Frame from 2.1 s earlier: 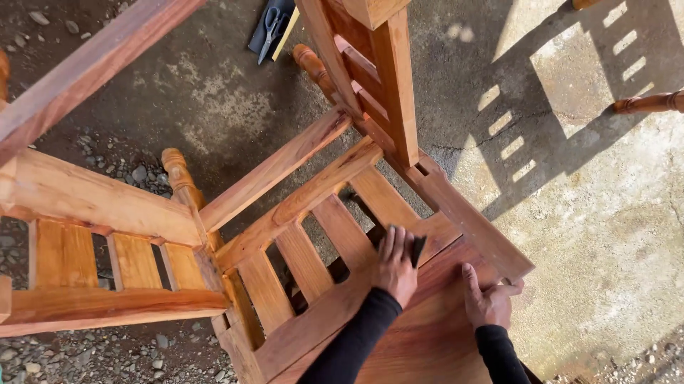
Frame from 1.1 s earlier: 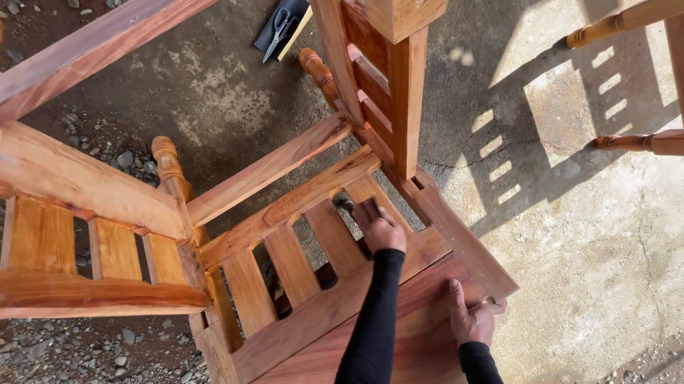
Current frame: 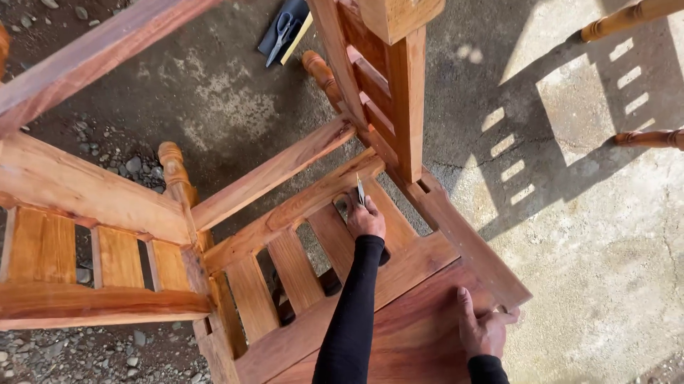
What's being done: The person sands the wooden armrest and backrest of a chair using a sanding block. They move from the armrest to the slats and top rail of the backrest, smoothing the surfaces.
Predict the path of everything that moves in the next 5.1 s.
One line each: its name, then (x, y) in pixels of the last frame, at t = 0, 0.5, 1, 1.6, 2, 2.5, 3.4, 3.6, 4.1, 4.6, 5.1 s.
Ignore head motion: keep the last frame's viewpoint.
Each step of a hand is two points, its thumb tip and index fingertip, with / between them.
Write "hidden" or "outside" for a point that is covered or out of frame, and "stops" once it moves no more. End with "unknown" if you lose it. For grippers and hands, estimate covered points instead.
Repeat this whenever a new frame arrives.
folded dark sandpaper: (358, 194) (357, 190) (367, 214) (390, 228) (402, 244) (391, 207) (357, 262) (357, 247) (372, 292) (291, 266) (289, 272)
left hand: (372, 198)/(354, 189) (374, 217)/(364, 205) (376, 214)/(366, 203) (393, 241)/(382, 221) (397, 253)/(391, 231) (393, 219)/(409, 207) (361, 279)/(362, 260) (354, 256)/(352, 240) (366, 295)/(368, 271) (300, 284)/(295, 265) (293, 288)/(290, 269)
right hand: (461, 296)/(513, 307) (463, 294)/(516, 304) (463, 295)/(510, 300) (461, 299)/(507, 304) (459, 300)/(509, 308) (460, 301)/(513, 311) (462, 296)/(499, 297) (465, 295)/(511, 302) (465, 293)/(501, 299) (469, 289)/(521, 305) (465, 299)/(539, 302)

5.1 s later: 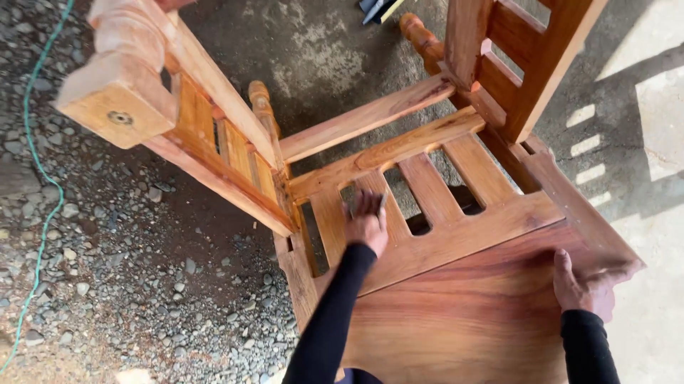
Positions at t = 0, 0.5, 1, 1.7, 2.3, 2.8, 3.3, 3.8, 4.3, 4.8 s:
folded dark sandpaper: (377, 205) (382, 201) (379, 209) (356, 274) (331, 239) (319, 213) (327, 208) (327, 197) (336, 225) (335, 250)
left hand: (380, 219)/(378, 203) (387, 213)/(382, 199) (381, 219)/(378, 204) (354, 280)/(347, 258) (337, 244)/(328, 229) (327, 220)/(326, 223) (345, 231)/(340, 224) (336, 223)/(318, 208) (341, 240)/(325, 221) (339, 253)/(328, 228)
right hand: (558, 259)/(645, 273) (552, 254)/(625, 252) (506, 281)/(552, 260) (375, 244)/(402, 206) (364, 221)/(397, 190) (359, 214)/(393, 188) (358, 216)/(393, 186) (358, 216)/(393, 188) (357, 213)/(391, 182) (392, 216)/(397, 191)

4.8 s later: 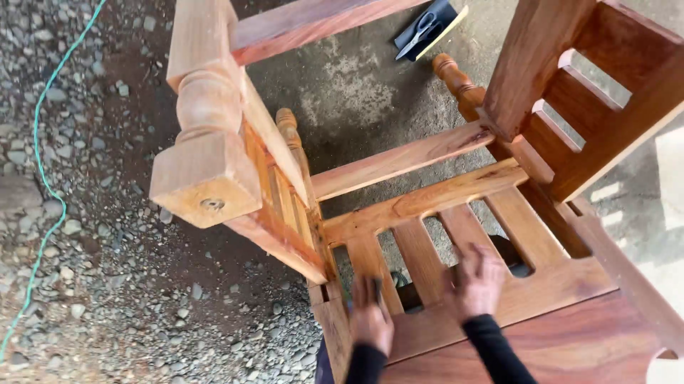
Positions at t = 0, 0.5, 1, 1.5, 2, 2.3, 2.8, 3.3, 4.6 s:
folded dark sandpaper: (374, 290) (373, 286) (363, 287) (407, 278) (387, 244) (406, 290) (398, 255) (434, 272) (419, 253)
left hand: (378, 294)/(367, 266) (378, 285)/(369, 266) (374, 288)/(370, 285) (408, 285)/(399, 267) (383, 259)/(390, 244) (407, 293)/(408, 279) (405, 274)/(406, 267) (437, 283)/(427, 272) (426, 253)/(408, 235)
right hand: (445, 267)/(454, 243) (505, 264)/(526, 237) (496, 263)/(510, 248) (493, 260)/(508, 246) (494, 263)/(505, 248) (495, 260)/(505, 249) (498, 261)/(508, 246) (497, 258)/(504, 244) (496, 248)/(505, 236)

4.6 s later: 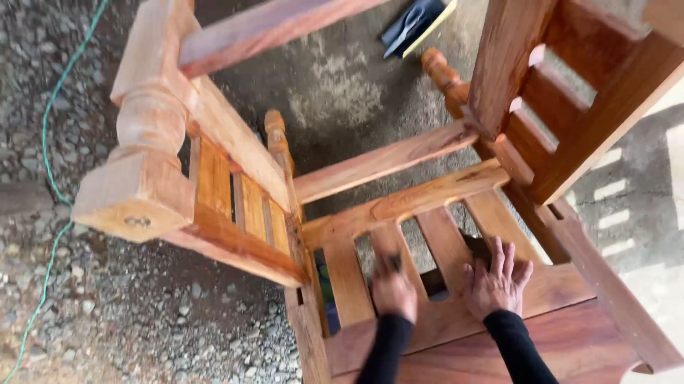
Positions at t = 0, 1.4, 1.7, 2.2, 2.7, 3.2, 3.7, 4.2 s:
folded dark sandpaper: (392, 263) (406, 284) (394, 234) (416, 241) (425, 277) (424, 260) (456, 277) (451, 268)
left hand: (399, 263)/(382, 245) (406, 291)/(392, 266) (396, 249)/(385, 232) (410, 260)/(405, 249) (416, 274)/(413, 264) (430, 277)/(425, 256) (465, 285)/(452, 270) (458, 279)/(440, 255)
right hand: (468, 259)/(479, 247) (466, 263)/(478, 259) (468, 264)/(477, 262) (564, 329)/(592, 301) (588, 321)/(612, 300) (584, 327)/(608, 307) (591, 324)/(615, 305) (592, 323)/(614, 301)

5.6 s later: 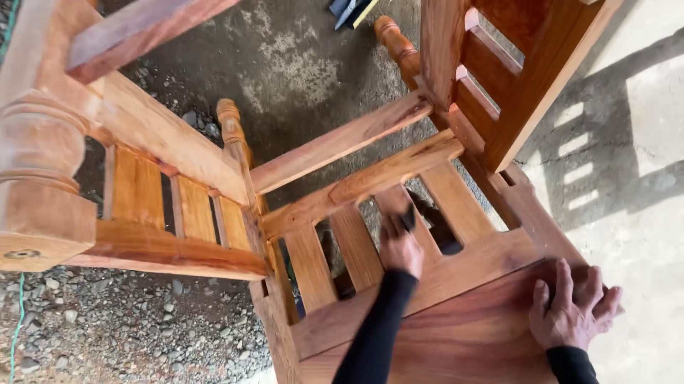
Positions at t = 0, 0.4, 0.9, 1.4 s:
folded dark sandpaper: (406, 220) (408, 225) (391, 195) (389, 191)
left hand: (408, 235)/(395, 212) (409, 234)/(394, 216) (397, 217)/(383, 198) (394, 213)/(380, 194)

